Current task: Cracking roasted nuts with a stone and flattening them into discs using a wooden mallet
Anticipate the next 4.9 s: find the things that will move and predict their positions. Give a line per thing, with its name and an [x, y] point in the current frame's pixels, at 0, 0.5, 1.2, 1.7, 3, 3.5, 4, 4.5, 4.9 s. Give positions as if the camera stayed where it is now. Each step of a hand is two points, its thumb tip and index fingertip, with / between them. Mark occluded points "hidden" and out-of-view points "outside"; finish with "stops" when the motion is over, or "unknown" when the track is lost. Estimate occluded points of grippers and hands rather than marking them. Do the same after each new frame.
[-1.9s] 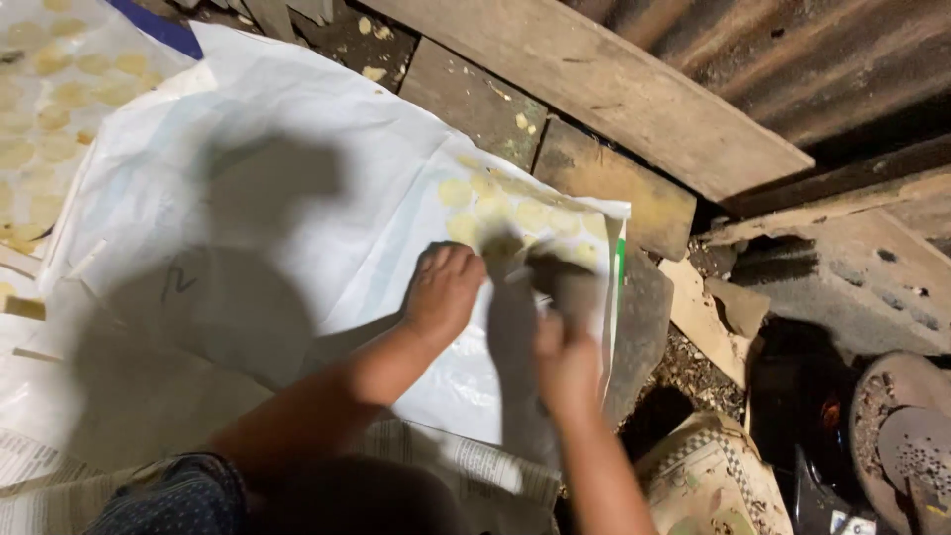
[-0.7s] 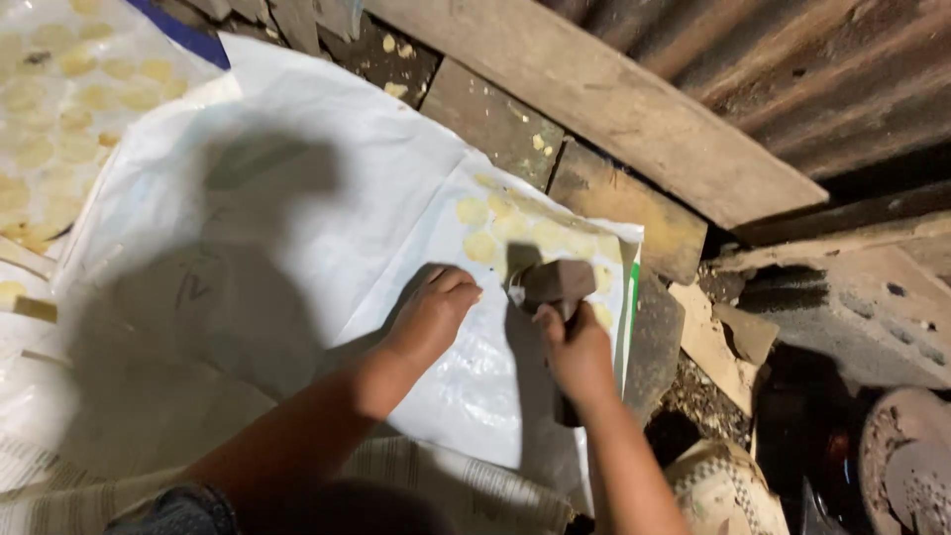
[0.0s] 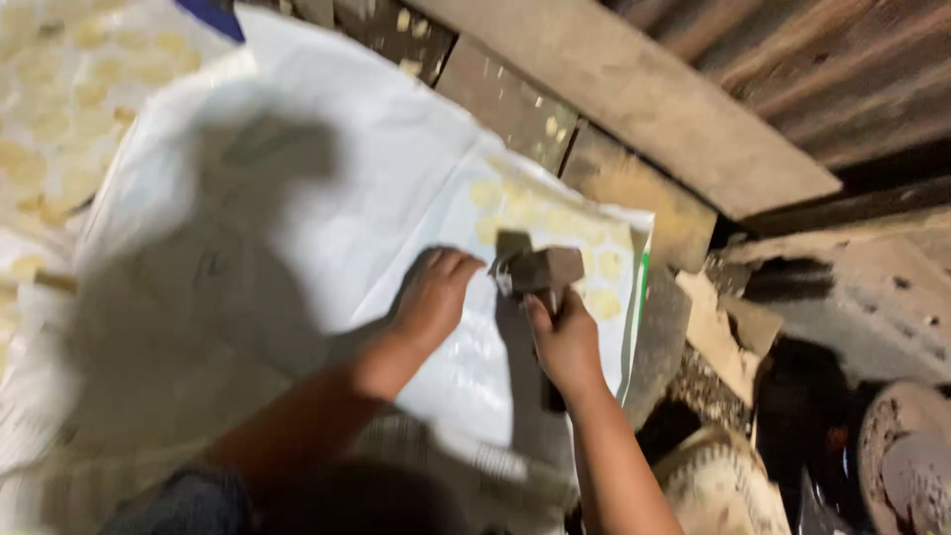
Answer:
wooden mallet: [545, 288] [525, 290] [539, 286] [505, 277] [564, 239] [511, 271] [473, 236] [621, 182] [479, 245]
left hand: [469, 277]/[485, 264] [465, 275]/[472, 261] [455, 271]/[458, 263] [454, 278]/[455, 272] [460, 296]/[460, 260] [447, 256]/[455, 232] [426, 282]/[428, 275] [462, 245]/[460, 216] [424, 264]/[434, 247]
right hand: [536, 293]/[552, 302] [506, 312]/[539, 306] [530, 305]/[543, 311] [492, 300]/[519, 296] [553, 257]/[576, 272] [509, 292]/[522, 302] [473, 265]/[500, 265] [614, 214]/[603, 230] [478, 264]/[505, 261]

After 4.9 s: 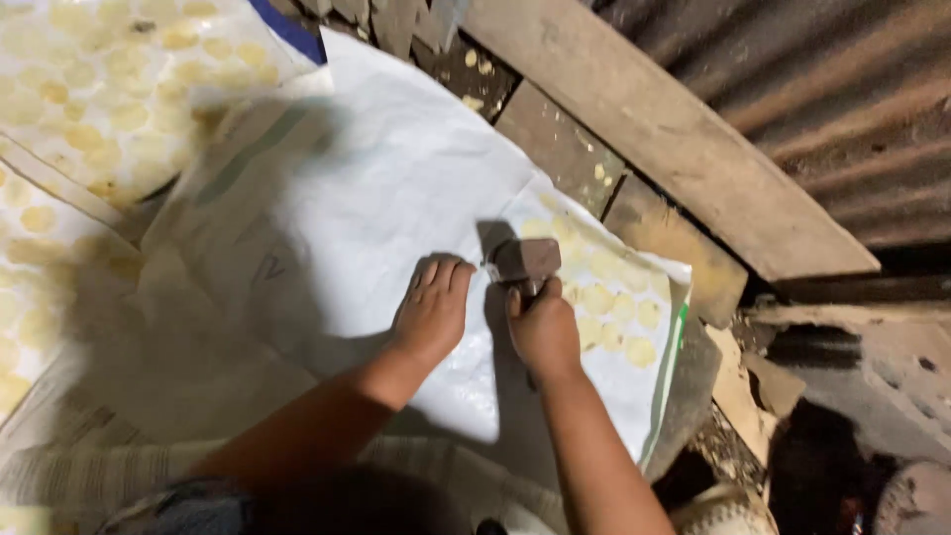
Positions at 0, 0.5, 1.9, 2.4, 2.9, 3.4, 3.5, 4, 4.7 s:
wooden mallet: [526, 273] [544, 296] outside stops
left hand: [465, 283]/[476, 268] [464, 287]/[478, 275] [708, 451]/[692, 448] [516, 533]/[544, 511] outside/[533, 522] outside outside outside outside
right hand: [516, 290]/[541, 289] [524, 322]/[540, 330] outside outside outside outside outside outside outside

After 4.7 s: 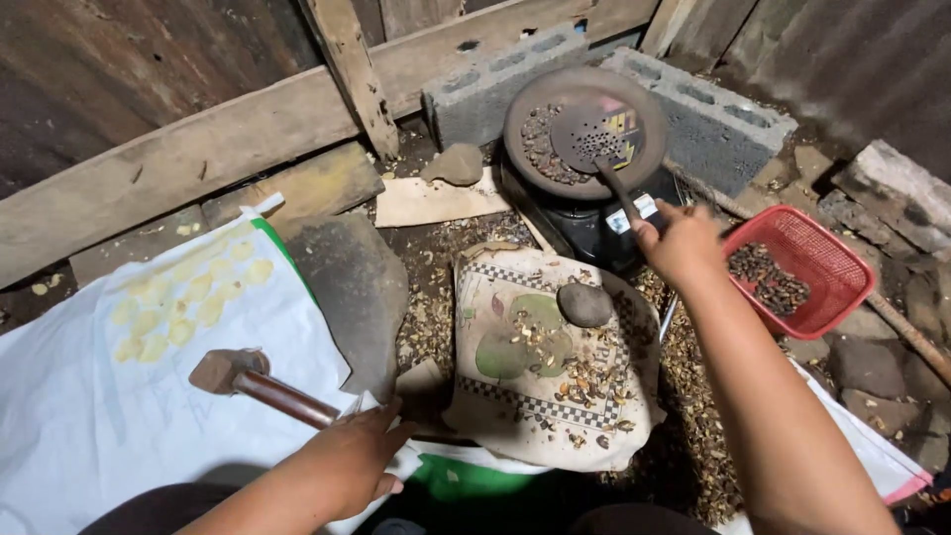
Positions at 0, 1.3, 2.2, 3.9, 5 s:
round grey pounding stone: [584, 303] [563, 322] [584, 317] stops
left hand: [394, 487]/[412, 425] [520, 337]/[517, 327] [544, 375]/[539, 344] [645, 71]/[648, 50] [576, 212]/[583, 215]
right hand: [643, 224]/[657, 209] [568, 345]/[577, 311] [673, 239]/[672, 252] [620, 236]/[627, 214] [638, 229]/[637, 215]

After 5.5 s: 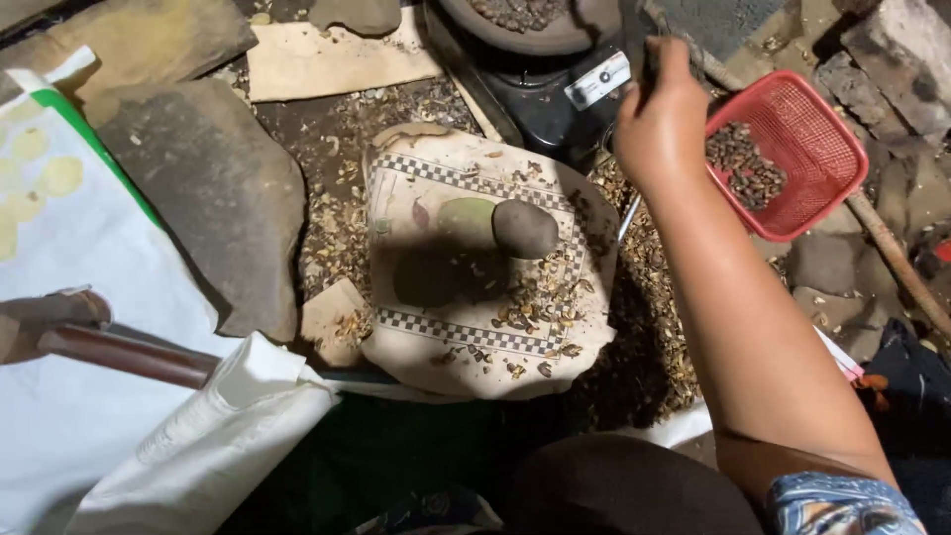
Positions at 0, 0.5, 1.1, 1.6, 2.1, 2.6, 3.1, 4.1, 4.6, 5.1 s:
perforated metal skimmer with wooden handle: [632, 18] [593, 2] outside [557, 3] [552, 5] [542, 5] [548, 14] [548, 5] outside outside
right hand: [641, 88]/[648, 39] [625, 116]/[628, 52] [636, 109]/[633, 50] [610, 115]/[607, 80] [629, 116]/[609, 102] [631, 122]/[614, 94] [630, 134]/[636, 113] [643, 170]/[650, 134] [612, 97]/[630, 76] [510, 253]/[520, 213]

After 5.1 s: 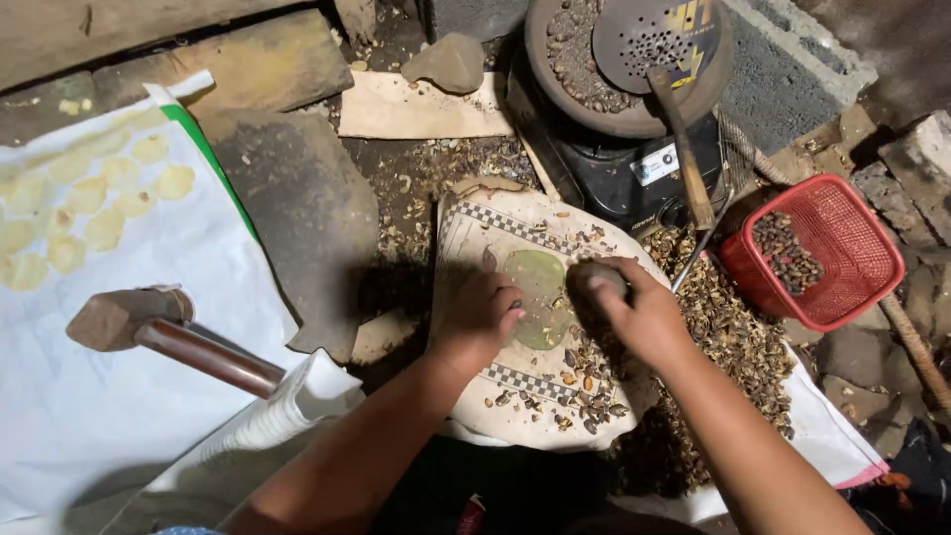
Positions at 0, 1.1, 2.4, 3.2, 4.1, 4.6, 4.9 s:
round grey pounding stone: [597, 282] [549, 292] [570, 274] [529, 289] [544, 266] [539, 276] [534, 277]
left hand: [524, 314]/[520, 304] [525, 304]/[518, 293] [536, 302]/[530, 291] [505, 285]/[504, 274] [505, 288]/[507, 277] [514, 293]/[507, 281] [494, 294]/[491, 283]
right hand: [582, 304]/[595, 269] [551, 319]/[562, 282] [561, 286]/[575, 254] [525, 312]/[519, 278] [543, 285]/[553, 253] [528, 294]/[539, 259] [535, 290]/[544, 256]

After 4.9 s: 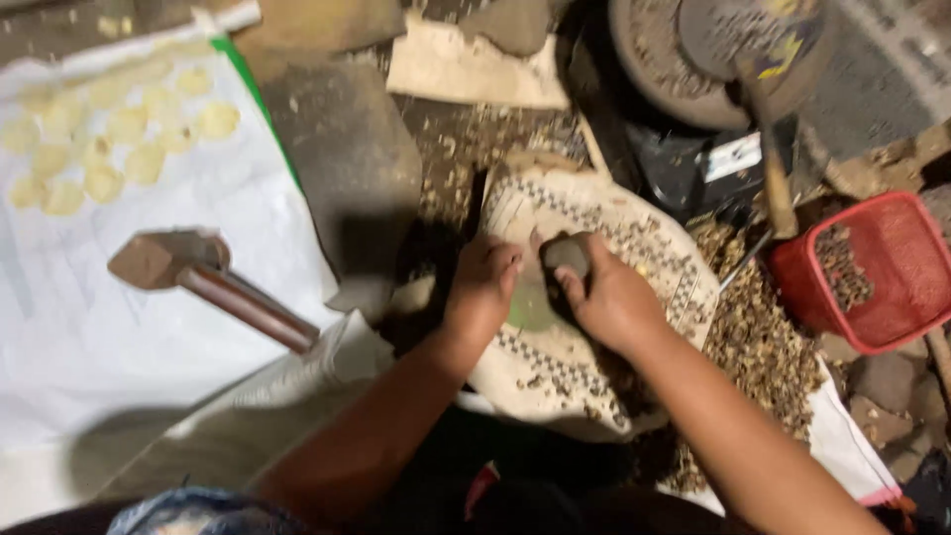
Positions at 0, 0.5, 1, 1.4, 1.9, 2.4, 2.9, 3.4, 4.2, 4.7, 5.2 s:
round grey pounding stone: [566, 259] [554, 263] [556, 278] [563, 264] [540, 254] [529, 225] [674, 309] [712, 383] stops
left hand: [520, 271]/[519, 259] [517, 265]/[520, 233] [511, 270]/[517, 232] [514, 268]/[519, 228] [510, 268]/[503, 221] [516, 261]/[510, 219] [518, 259]/[512, 228] [514, 259]/[507, 254] [512, 294]/[504, 306] [511, 257]/[520, 245] [558, 263]/[562, 266]
right hand: [566, 273]/[579, 238] [557, 286]/[568, 249] [548, 286]/[564, 249] [562, 266]/[576, 229] [545, 261]/[561, 225] [544, 244]/[561, 217] [631, 316]/[662, 273] [614, 282]/[621, 273] [559, 282]/[558, 268] [594, 309]/[588, 315] [564, 353]/[568, 338]

